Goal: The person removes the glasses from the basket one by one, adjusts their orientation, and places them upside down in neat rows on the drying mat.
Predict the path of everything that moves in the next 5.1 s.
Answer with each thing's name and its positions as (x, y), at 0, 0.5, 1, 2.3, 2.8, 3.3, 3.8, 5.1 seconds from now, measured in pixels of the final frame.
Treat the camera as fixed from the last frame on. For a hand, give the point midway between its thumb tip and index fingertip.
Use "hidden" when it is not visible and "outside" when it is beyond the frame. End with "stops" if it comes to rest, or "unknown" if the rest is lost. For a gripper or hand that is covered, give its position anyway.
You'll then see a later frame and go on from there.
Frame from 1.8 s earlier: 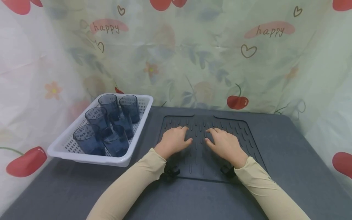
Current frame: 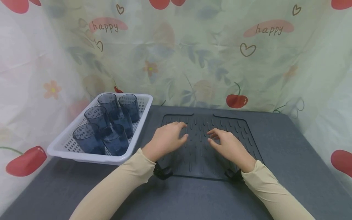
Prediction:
left hand: (187, 130) (177, 122) (150, 110) (88, 115) (91, 118) (93, 119) (94, 120) (97, 128)

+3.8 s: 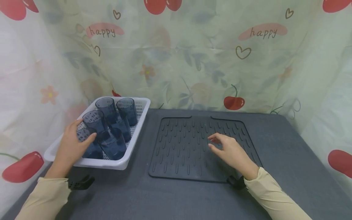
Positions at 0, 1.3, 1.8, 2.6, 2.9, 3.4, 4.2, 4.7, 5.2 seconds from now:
blue translucent glass: (90, 145) (90, 145) (90, 145) (89, 145) (89, 145) (86, 143) (71, 128) (78, 117) (111, 115)
left hand: (91, 124) (94, 132) (95, 134) (95, 135) (93, 136) (91, 133) (75, 115) (80, 107) (107, 106)

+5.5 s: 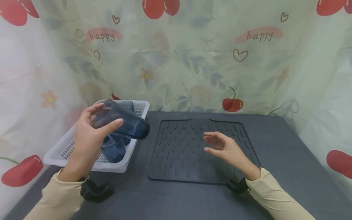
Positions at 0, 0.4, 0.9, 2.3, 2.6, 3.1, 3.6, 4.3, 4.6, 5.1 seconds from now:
blue translucent glass: (121, 121) (137, 125) (162, 136) (186, 145) (189, 145) (191, 144) (192, 145) (197, 144) (199, 146) (199, 148)
left hand: (116, 112) (128, 117) (152, 129) (174, 138) (175, 138) (177, 137) (179, 137) (185, 144) (183, 148) (179, 158)
right hand: (203, 141) (203, 139) (203, 137) (196, 142) (195, 143) (196, 142) (196, 143) (206, 134) stops

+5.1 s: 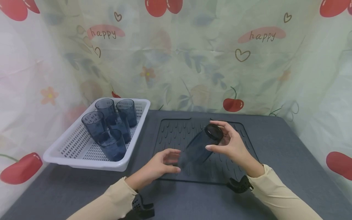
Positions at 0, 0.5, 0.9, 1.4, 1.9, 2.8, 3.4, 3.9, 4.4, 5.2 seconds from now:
blue translucent glass: (201, 147) (209, 137) (215, 128) (220, 120) (229, 113) (237, 120) (236, 122) stops
right hand: (208, 134) (212, 127) (216, 118) (220, 110) (229, 104) (237, 108) (235, 111) stops

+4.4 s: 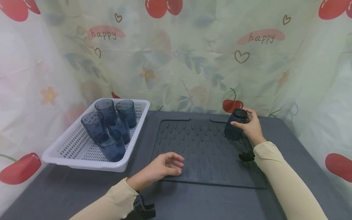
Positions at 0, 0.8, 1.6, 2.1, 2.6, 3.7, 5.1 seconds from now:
left hand: (183, 163) (178, 154) (142, 128) (122, 124) (112, 126) (113, 130) (118, 136)

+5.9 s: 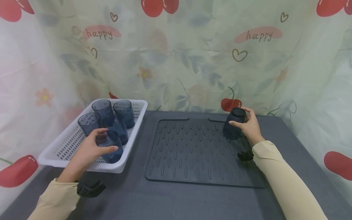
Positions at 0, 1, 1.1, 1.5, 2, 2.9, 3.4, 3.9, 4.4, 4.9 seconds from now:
blue translucent glass: (109, 147) (109, 146) (109, 146) (109, 146) (102, 141) (105, 126) (128, 127) (151, 138) (164, 142) (171, 148)
left hand: (116, 137) (115, 137) (115, 136) (116, 136) (108, 128) (105, 119) (122, 120) (143, 129) (154, 134) (160, 139)
right hand: (234, 114) (235, 111) (236, 111) (237, 108) (239, 104) (237, 104) (230, 108) (223, 112) (217, 119) (212, 128)

